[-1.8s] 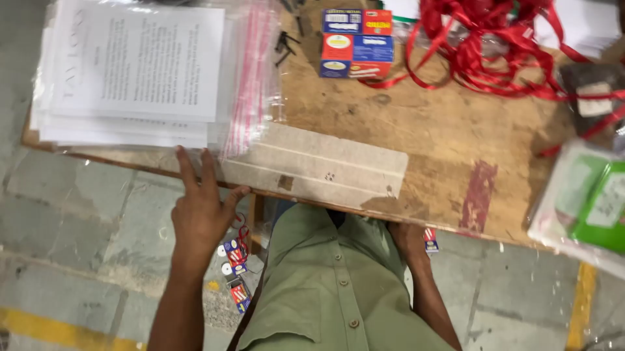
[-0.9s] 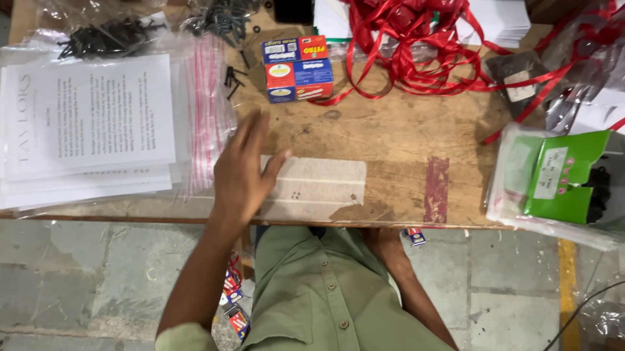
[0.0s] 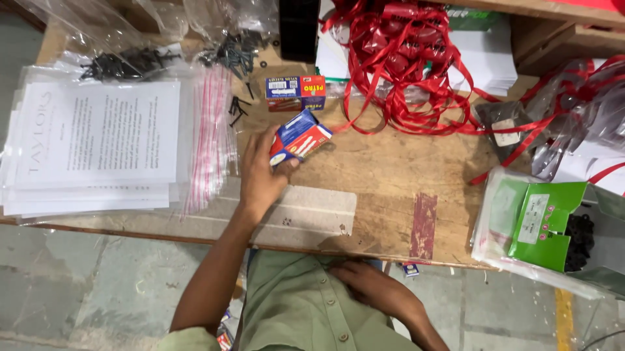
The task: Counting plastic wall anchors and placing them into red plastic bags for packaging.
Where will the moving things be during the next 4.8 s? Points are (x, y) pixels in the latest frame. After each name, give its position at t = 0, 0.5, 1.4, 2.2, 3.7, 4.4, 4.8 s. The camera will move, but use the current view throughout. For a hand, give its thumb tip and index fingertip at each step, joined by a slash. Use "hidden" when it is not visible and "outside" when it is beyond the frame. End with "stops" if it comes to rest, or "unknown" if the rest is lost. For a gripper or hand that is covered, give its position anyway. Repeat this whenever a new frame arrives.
blue and red wall anchor box: (300, 138) (336, 149) (330, 157) (313, 136) (296, 111) (267, 171) (291, 231)
left hand: (297, 160)/(278, 124) (334, 177)/(314, 125) (323, 177)/(306, 128) (327, 152)/(293, 104) (314, 130)/(279, 78) (202, 157)/(243, 133) (256, 275)/(235, 222)
right hand: (355, 283)/(336, 269) (344, 157)/(363, 121) (375, 154)/(391, 123) (342, 170)/(345, 163) (333, 178)/(348, 144) (314, 182)/(359, 142) (267, 250)/(268, 228)

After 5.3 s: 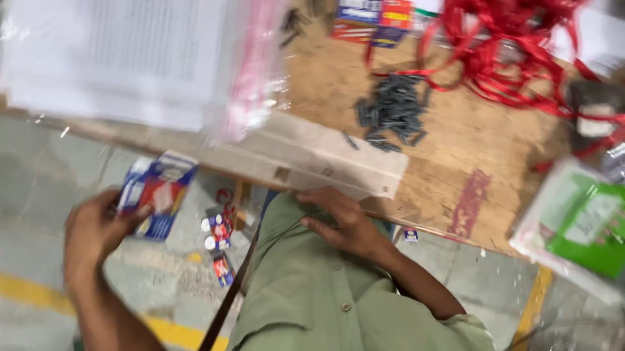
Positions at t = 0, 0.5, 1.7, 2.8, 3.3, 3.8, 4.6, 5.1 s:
blue and red wall anchor box: (156, 195) (176, 212) (182, 187) (186, 183) stops
pile of grey plastic wall anchors: (393, 110) (393, 110) (393, 110) (393, 110) (406, 106) (397, 105) (411, 109) (411, 109)
left hand: (147, 212)/(132, 197) (173, 208)/(173, 201) (177, 211)/(166, 210) (305, 152)/(296, 135) (351, 162)/(351, 127) (350, 159)/(347, 124) (350, 156)/(345, 123) (348, 153)/(343, 121)
right hand: (306, 223)/(304, 197) (328, 216)/(323, 202) (321, 207)/(318, 195) (422, 202)/(426, 194) (368, 149)/(408, 89) (366, 131)/(385, 95) (423, 108)/(426, 97) outside

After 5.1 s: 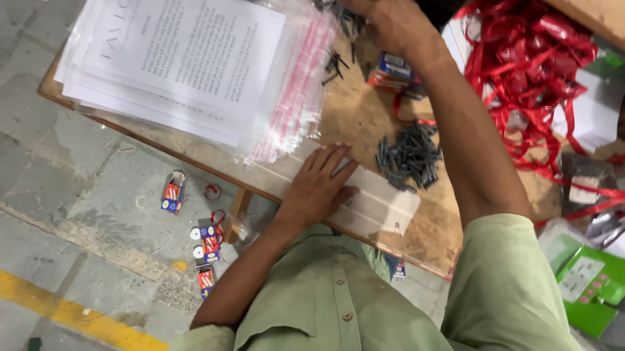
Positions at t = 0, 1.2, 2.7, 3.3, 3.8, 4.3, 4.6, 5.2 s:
left hand: (355, 190)/(354, 160) (351, 192)/(350, 164) (356, 19)/(382, 3) (348, 22)/(347, 22) outside (429, 124)/(436, 115) (427, 126)/(442, 119) (348, 8)/(353, 8)
right hand: (367, 31)/(349, 2) (359, 45)/(349, 29) (443, 167)/(433, 145) (463, 199)/(461, 179) (475, 205)/(474, 187) (476, 207)/(480, 189) (473, 218)/(476, 202) (474, 230)/(477, 215)

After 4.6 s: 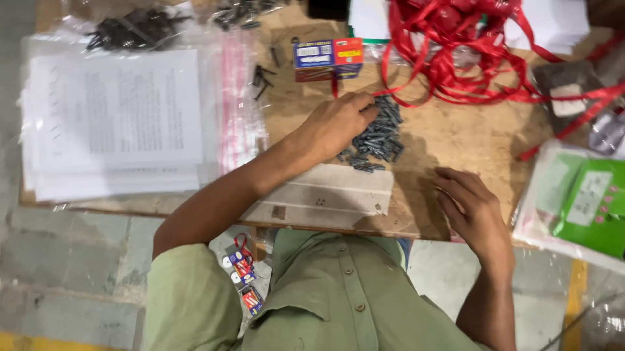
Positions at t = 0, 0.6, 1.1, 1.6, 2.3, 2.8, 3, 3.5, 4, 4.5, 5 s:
blue and red wall anchor box: (328, 59) (328, 59) (328, 59) (326, 54) (574, 64) outside outside hidden hidden hidden hidden
left hand: (360, 121)/(373, 109) (264, 33)/(269, 30) (371, 151)/(383, 140) (312, 77)/(324, 34) (421, 149)/(437, 122) (364, 167)/(369, 144) (367, 168)/(372, 146) (372, 174)/(378, 156) (365, 192)/(375, 175) (337, 198)/(341, 182) (326, 196)/(330, 189)
right hand: (438, 197)/(435, 180) (444, 208)/(441, 193) (445, 205)/(443, 189) (469, 212)/(471, 198) (570, 83)/(612, 64) (589, 44)/(611, 23) (566, 24)/outside (555, 39)/(566, 18) (480, 280)/(480, 300) (416, 165)/(415, 160) (400, 174)/(402, 169)

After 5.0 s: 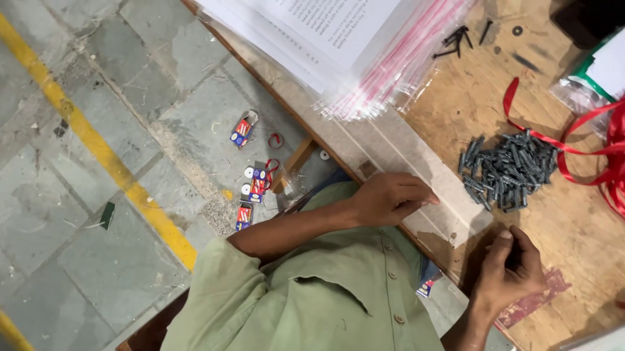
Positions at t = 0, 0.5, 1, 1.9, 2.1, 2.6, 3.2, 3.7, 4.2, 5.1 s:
left hand: (425, 204)/(435, 201) (427, 202)/(444, 199) (434, 202)/(452, 200) (445, 207)/(456, 205) (447, 209)/(456, 206) (446, 211)/(458, 207) (447, 209)/(459, 205) (441, 202)/(454, 199) (438, 197)/(458, 174) (423, 201)/(428, 187)
right hand: (508, 234)/(510, 230) (517, 227)/(519, 223) (519, 226)/(523, 222) (524, 229)/(528, 222) (524, 231)/(529, 224) (519, 234)/(529, 226) (518, 231)/(527, 222) (516, 225)/(520, 217) (512, 222)/(545, 213) (510, 227)/(533, 223)

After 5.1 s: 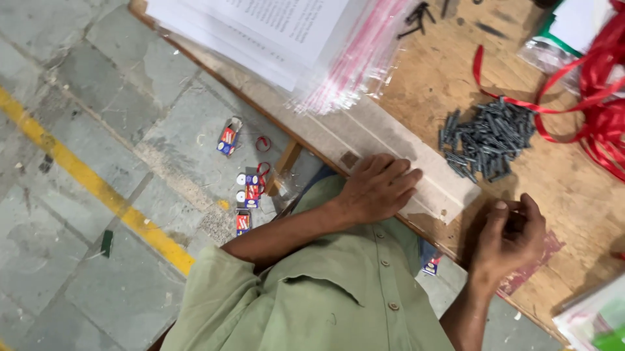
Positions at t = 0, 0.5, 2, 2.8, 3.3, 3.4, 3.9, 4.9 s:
left hand: (412, 190)/(416, 177) (411, 189)/(418, 172) (429, 197)/(442, 184) (432, 201)/(439, 194) (424, 196)/(445, 186) (419, 196)/(441, 187) (405, 190)/(426, 178) (414, 189)/(433, 173)
right hand: (501, 205)/(523, 198) (432, 216)/(454, 212) (432, 221)/(452, 215) (437, 223)/(455, 221) (431, 218)/(452, 214) (429, 218)/(450, 212) (423, 216)/(438, 213) (435, 214)/(445, 211)

